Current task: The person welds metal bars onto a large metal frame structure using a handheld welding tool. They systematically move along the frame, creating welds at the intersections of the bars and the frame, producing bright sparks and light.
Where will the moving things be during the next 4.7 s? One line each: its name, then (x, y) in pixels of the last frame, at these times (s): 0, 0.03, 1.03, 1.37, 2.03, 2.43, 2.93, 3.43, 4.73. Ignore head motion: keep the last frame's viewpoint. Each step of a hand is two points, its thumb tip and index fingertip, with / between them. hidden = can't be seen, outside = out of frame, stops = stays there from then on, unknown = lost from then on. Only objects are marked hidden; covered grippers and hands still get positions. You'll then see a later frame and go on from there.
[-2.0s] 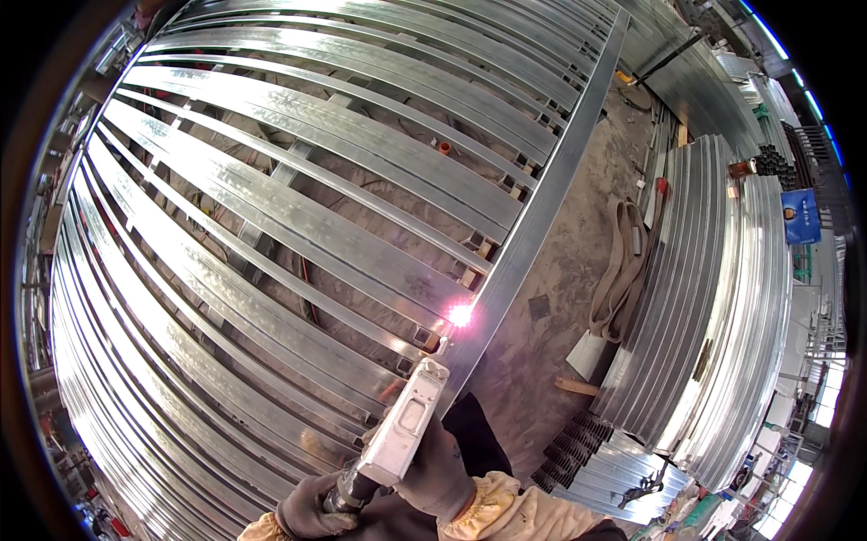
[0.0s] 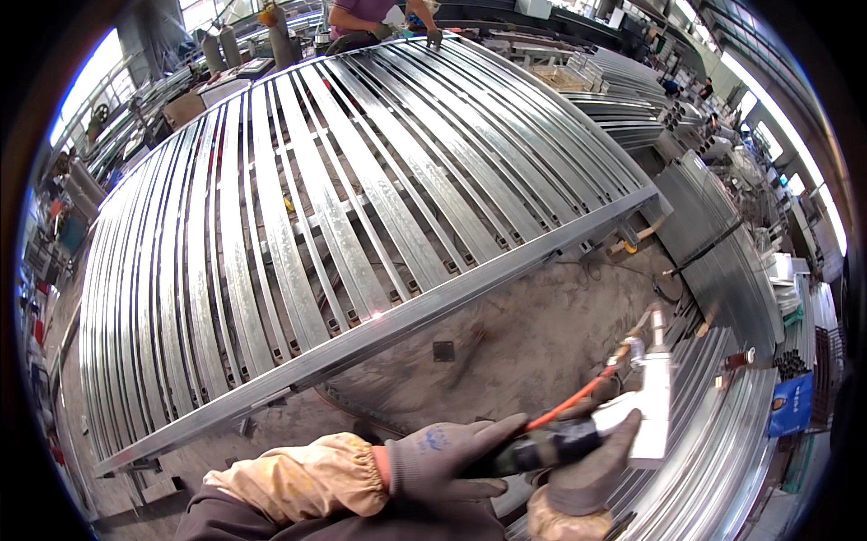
silver handheld laser welding gun with hose: (645, 410) (667, 406) hidden hidden hidden (420, 126) (423, 209) (418, 226) (419, 230)
left hand: (495, 490)/(521, 415) (505, 487)/(532, 412) (484, 324)/(471, 310) (455, 333)/(438, 335) (408, 346)/(399, 364) (417, 337)/(415, 359) (420, 330)/(414, 350) stops
right hand: (641, 416)/(629, 392) (660, 409)/(647, 384) unknown

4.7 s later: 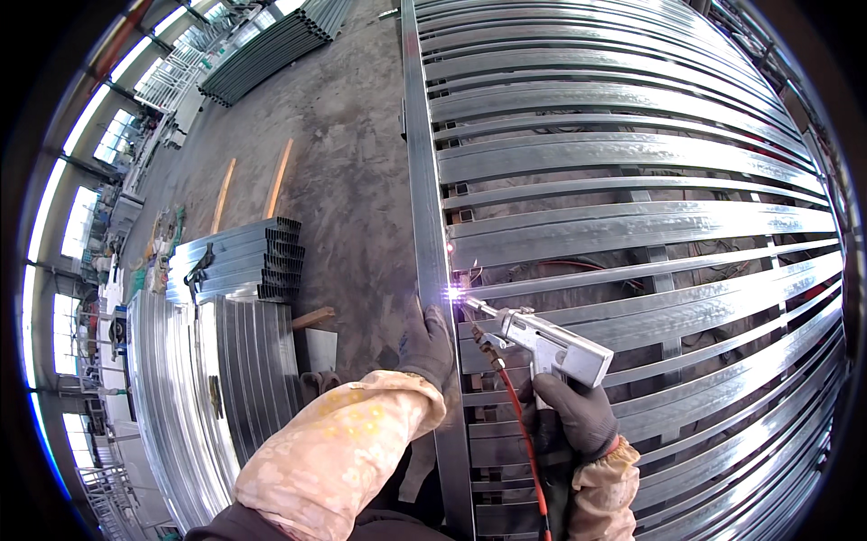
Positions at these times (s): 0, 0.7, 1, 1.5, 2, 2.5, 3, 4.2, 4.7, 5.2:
silver handheld laser welding gun with hose: (555, 350) (553, 353) (557, 354) (556, 359) (565, 370) (586, 405) (561, 387) (556, 393) (556, 397) (555, 403)
right hand: (539, 382)/(530, 377) (538, 385)/(529, 378) (542, 388)/(534, 379) (542, 390)/(531, 380) (553, 400)/(543, 385) (576, 442)/(565, 424) (547, 419)/(536, 408) (537, 428)/(534, 414) (536, 434)/(533, 418) (536, 439)/(533, 419)

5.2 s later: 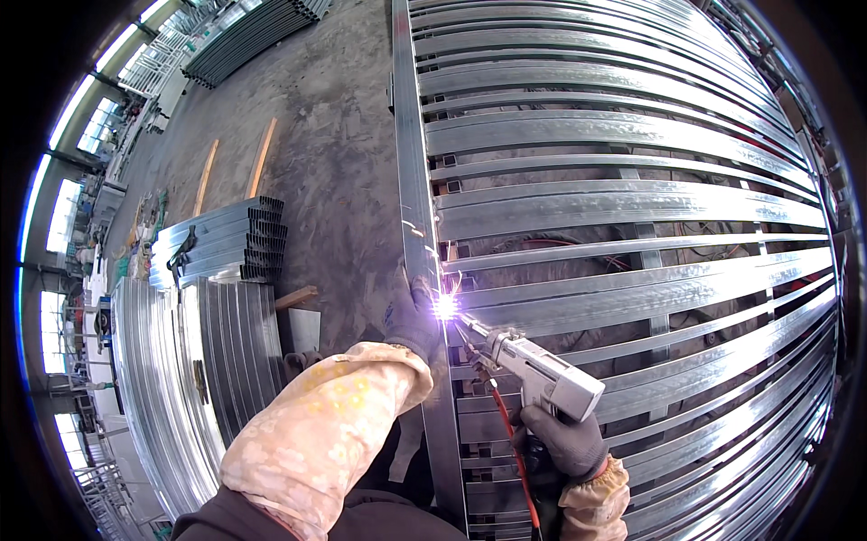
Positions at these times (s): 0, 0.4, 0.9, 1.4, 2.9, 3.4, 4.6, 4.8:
silver handheld laser welding gun with hose: (545, 376) (544, 382) (544, 389) (544, 394) (547, 412) (548, 418) (544, 365) (544, 366)
right hand: (526, 412)/(523, 392) (526, 417)/(524, 393) (527, 423)/(523, 401) (526, 434)/(526, 401) (527, 446)/(522, 438) (526, 451)/(520, 440) (523, 401)/(518, 386) (522, 404)/(520, 387)

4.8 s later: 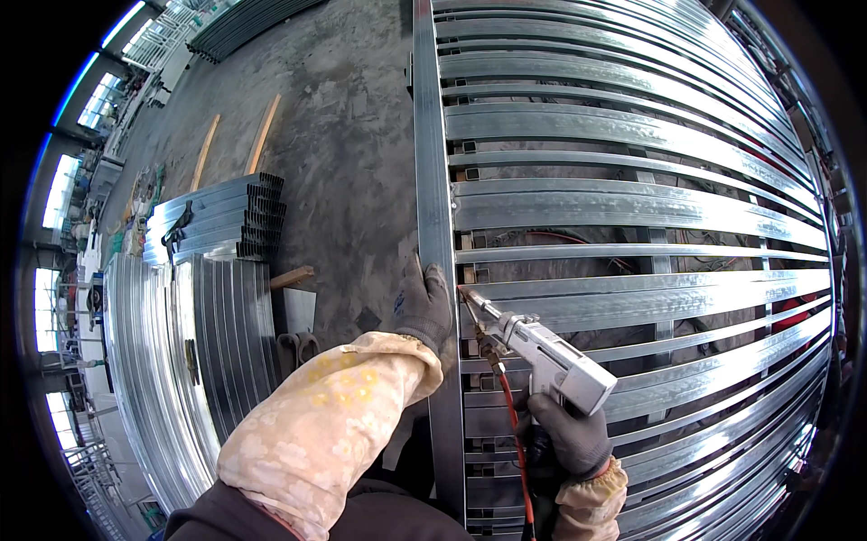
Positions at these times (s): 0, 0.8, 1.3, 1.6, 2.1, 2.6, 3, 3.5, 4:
silver handheld laser welding gun with hose: (557, 365) (554, 368) (554, 374) (551, 377) (553, 382) (554, 389) (552, 393) (551, 399) (553, 404)
right hand: (534, 402)/(530, 384) (533, 405)/(530, 389) (532, 410)/(529, 393) (529, 413)/(526, 396) (531, 418)/(528, 401) (532, 424)/(527, 413) (531, 430)/(527, 411) (529, 435)/(525, 419) (529, 439)/(526, 419)

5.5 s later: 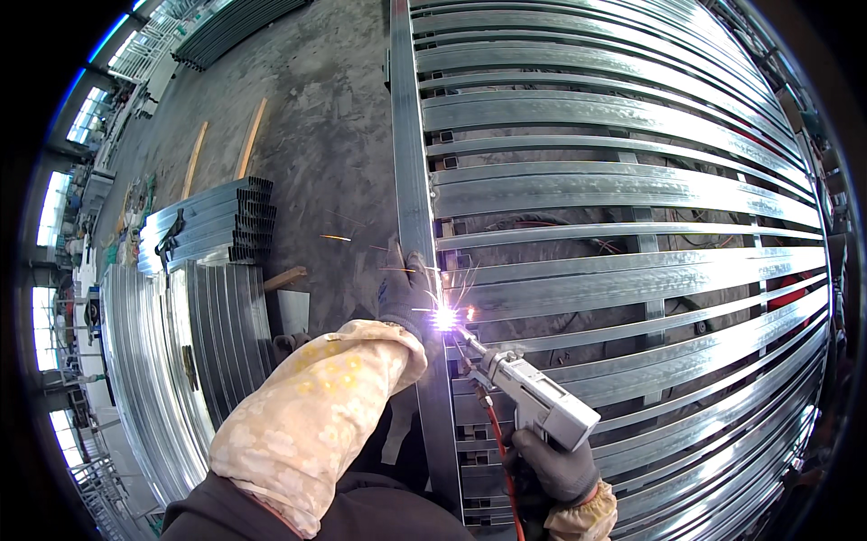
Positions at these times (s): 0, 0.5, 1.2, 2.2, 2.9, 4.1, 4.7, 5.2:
silver handheld laser welding gun with hose: (542, 402) (547, 406) (543, 407) (568, 396) (551, 354) stops
left hand: (422, 259)/(419, 250) (424, 257)/(416, 246) (424, 255)/(415, 243) (424, 341)/(418, 308) (479, 382)/(485, 349) stops
right hand: (523, 434)/(519, 419) (521, 441)/(522, 415) (519, 443)/(516, 424) (543, 433)/(541, 399) (529, 386)/(529, 363) (519, 390)/(518, 365) stops

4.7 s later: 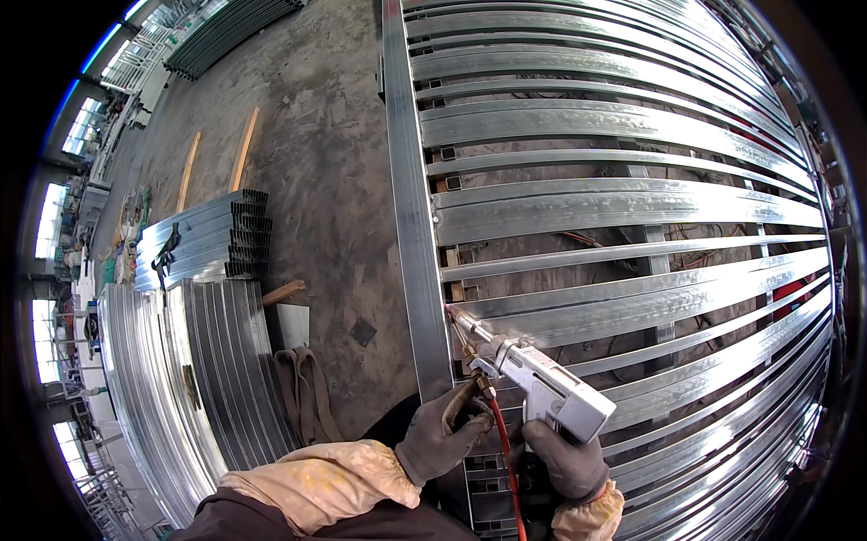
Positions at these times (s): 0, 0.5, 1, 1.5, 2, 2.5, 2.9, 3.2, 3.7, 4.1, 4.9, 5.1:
silver handheld laser welding gun with hose: (551, 390) (552, 389) (552, 389) (552, 389) (554, 391) (555, 393) (556, 395) (557, 397) (558, 400) (558, 403) (557, 409) (556, 410)
left hand: (484, 419)/(486, 384) (485, 418)/(488, 383) (484, 420)/(487, 378) (485, 421)/(487, 381) (486, 422)/(488, 382) (486, 424)/(490, 384) (486, 426)/(490, 385) (483, 424)/(489, 386) (484, 426)/(492, 389) (487, 428)/(493, 395) stops
right hand: (527, 429)/(524, 407) (526, 430)/(524, 407) (527, 429)/(524, 407) (529, 429)/(525, 409) (529, 432)/(525, 411) (530, 431)/(527, 415) (530, 433)/(528, 418) (532, 434)/(529, 419) (534, 438)/(530, 418) (532, 444)/(531, 418) (534, 449)/(531, 419) (533, 451)/(532, 423)

